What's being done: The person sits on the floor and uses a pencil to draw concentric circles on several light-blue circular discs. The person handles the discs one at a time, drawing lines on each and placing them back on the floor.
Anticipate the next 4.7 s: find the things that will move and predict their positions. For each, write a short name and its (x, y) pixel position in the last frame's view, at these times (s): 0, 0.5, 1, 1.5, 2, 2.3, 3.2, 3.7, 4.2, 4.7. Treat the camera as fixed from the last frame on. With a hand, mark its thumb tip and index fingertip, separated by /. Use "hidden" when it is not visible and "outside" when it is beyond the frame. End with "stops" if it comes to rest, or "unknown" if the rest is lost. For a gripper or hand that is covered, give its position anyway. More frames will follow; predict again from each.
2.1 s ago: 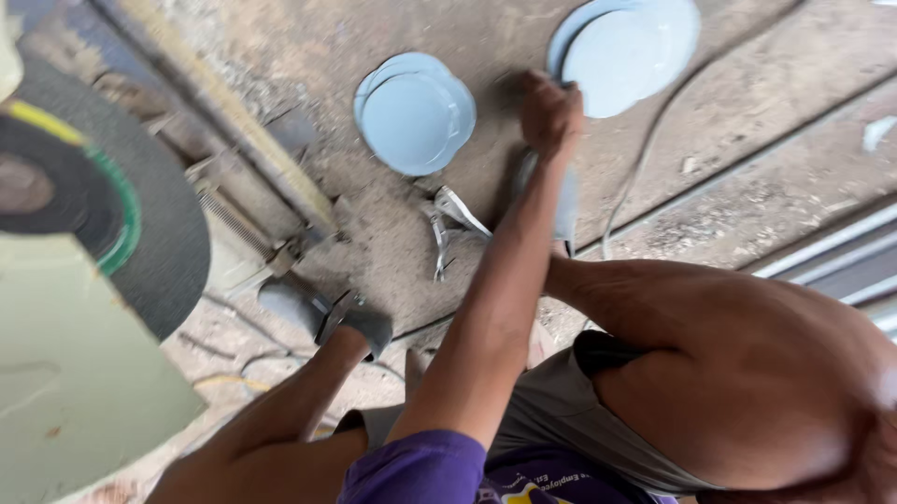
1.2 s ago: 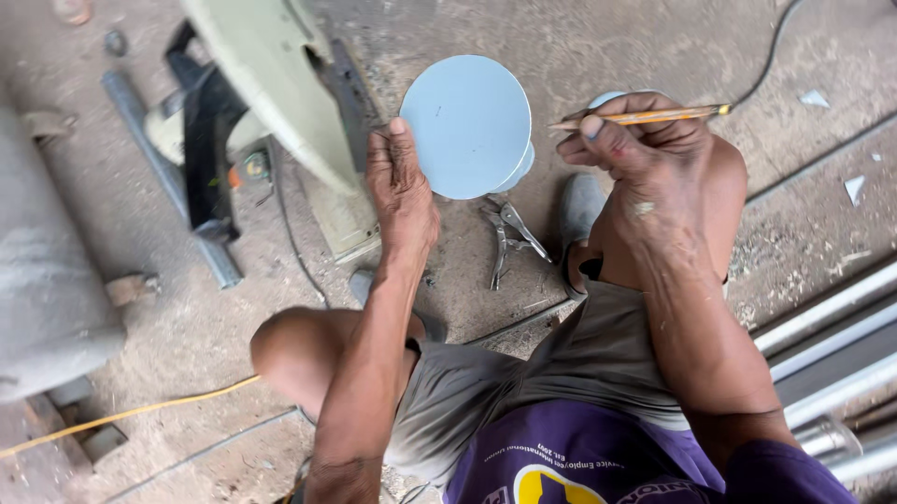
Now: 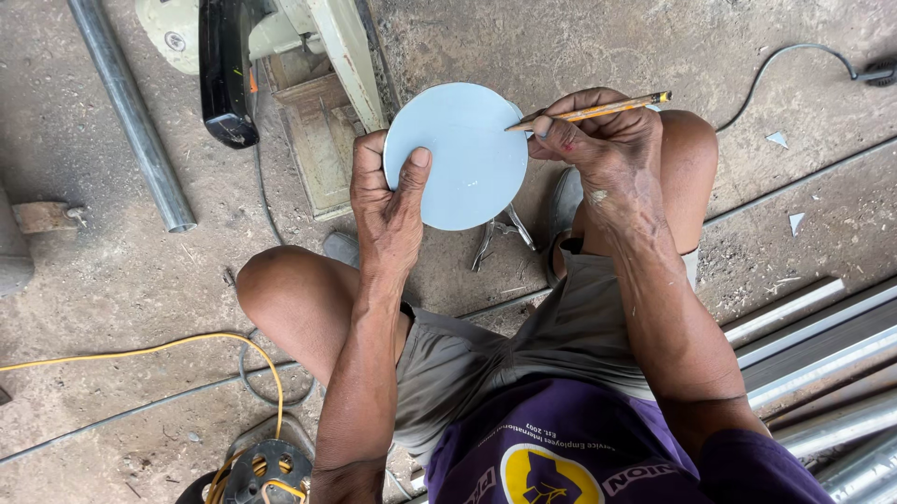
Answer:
light-blue disc: (455, 155) (462, 149) (460, 148) (452, 142) (442, 141) (444, 141) (439, 138) (450, 161) (448, 158) (444, 156)
orange pencil: (590, 112) (594, 112) (591, 119) (578, 132) (568, 139) (567, 126) (562, 145) (571, 134) (571, 140) (564, 148)
left hand: (422, 157)/(412, 151) (429, 148)/(417, 143) (428, 147)/(418, 141) (419, 144)/(408, 139) (410, 148)/(399, 144) (415, 151)/(400, 148) (408, 156)/(396, 157) (428, 164)/(414, 151) (427, 165)/(414, 156) (421, 163)/(408, 159)
right hand: (543, 123)/(549, 113) (548, 121)/(552, 113) (545, 129)/(550, 119) (537, 139)/(538, 132) (526, 146)/(528, 138) (526, 133)/(528, 129) (526, 151)/(526, 142) (532, 141)/(533, 136) (533, 144)/(534, 138) (525, 152)/(526, 146)

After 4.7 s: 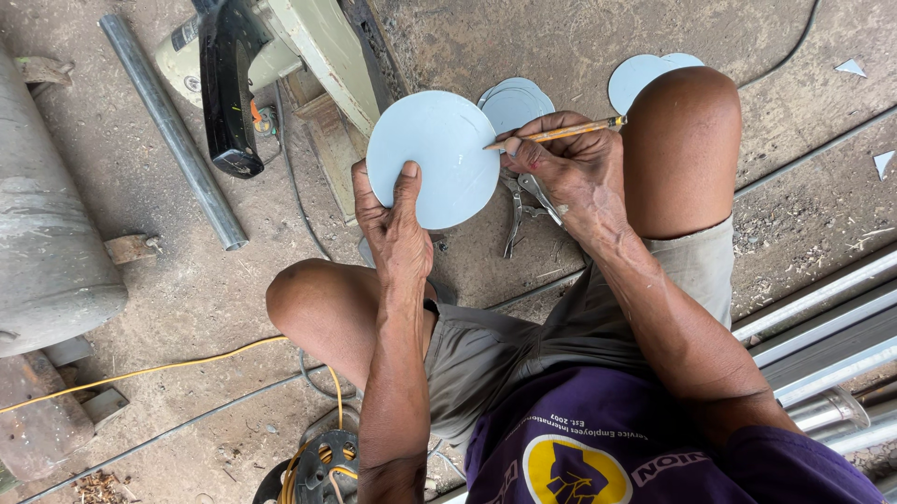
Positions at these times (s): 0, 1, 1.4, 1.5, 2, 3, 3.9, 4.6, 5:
light-blue disc: (433, 160) (428, 152) (425, 153) (422, 152) (423, 153) (416, 151) (426, 169) (428, 168) (426, 162)
orange pencil: (556, 134) (551, 124) (550, 131) (546, 136) (548, 133) (538, 147) (546, 146) (548, 138) (545, 147)
right hand: (515, 145)/(516, 138) (512, 133)/(510, 134) (511, 145)/(511, 139) (506, 146)/(509, 141) (509, 143)/(509, 138) (498, 158)/(499, 153) (507, 159)/(510, 152) stops

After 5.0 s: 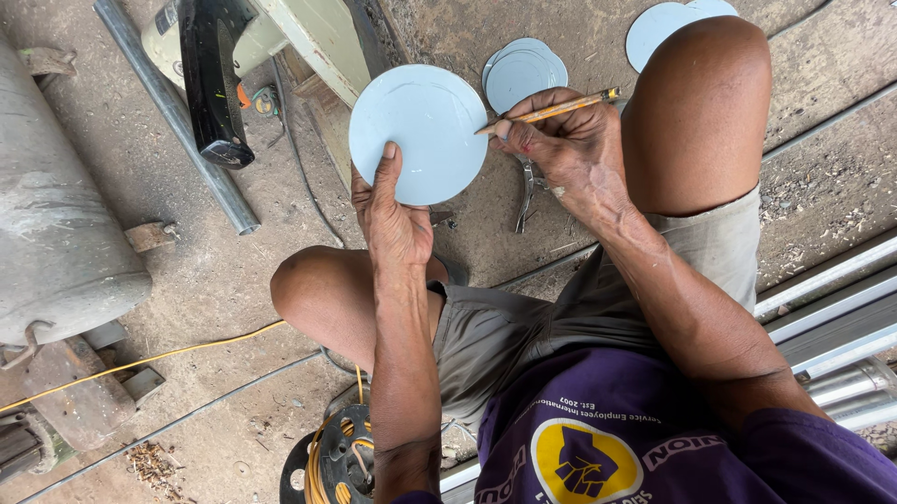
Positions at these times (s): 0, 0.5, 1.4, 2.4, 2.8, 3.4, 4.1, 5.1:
light-blue disc: (419, 134) (429, 139) (433, 149) (421, 143) (428, 152) (421, 145) (444, 162) (443, 161)
left hand: (393, 155)/(379, 133) (402, 156)/(385, 137) (408, 155)/(392, 135) (396, 150)/(381, 132) (406, 155)/(390, 137) (398, 152)/(381, 136) (428, 159)/(412, 143) (426, 159)/(409, 142)

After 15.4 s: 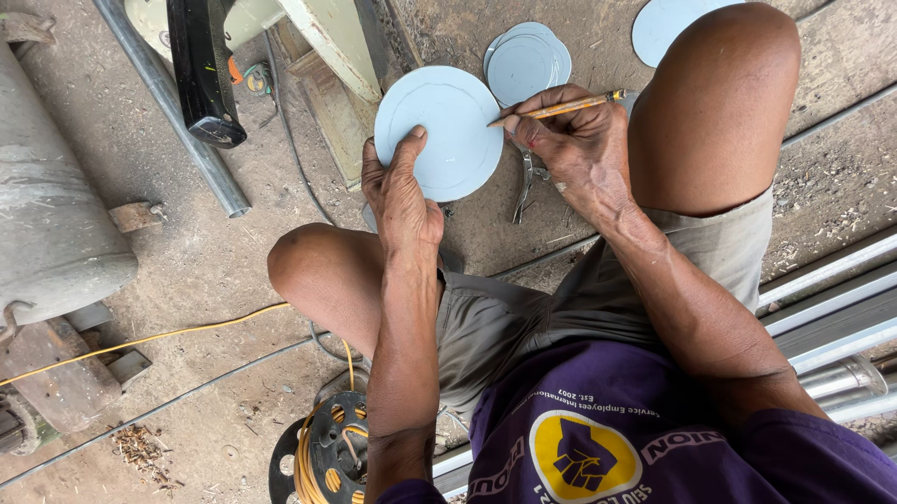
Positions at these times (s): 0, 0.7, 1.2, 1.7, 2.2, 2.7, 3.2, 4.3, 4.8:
light-blue disc: (439, 133) (435, 132) (450, 132) (511, 148) (525, 76) (525, 76) (525, 76) hidden hidden
light-blue disc: (667, 27) (667, 27) (667, 27) (667, 27) (667, 27) (679, 33) (637, 85) (423, 106) (420, 125)
orange pencil: (556, 109) (555, 120) (657, 26) (841, 1) outside hidden hidden (592, 43) hidden
left hand: (419, 135)/(398, 122) (415, 134)/(396, 126) (428, 135)/(414, 123) (500, 140)/(486, 130) (621, 68)/(597, 61) (670, 36)/(642, 63) (595, 86)/(603, 90) (376, 78)/(376, 75) (366, 105)/(339, 78)
right hand: (513, 126)/(517, 118) (508, 132)/(514, 128) (612, 43)/(628, 39) outside outside outside outside (526, 61)/(539, 40) unknown

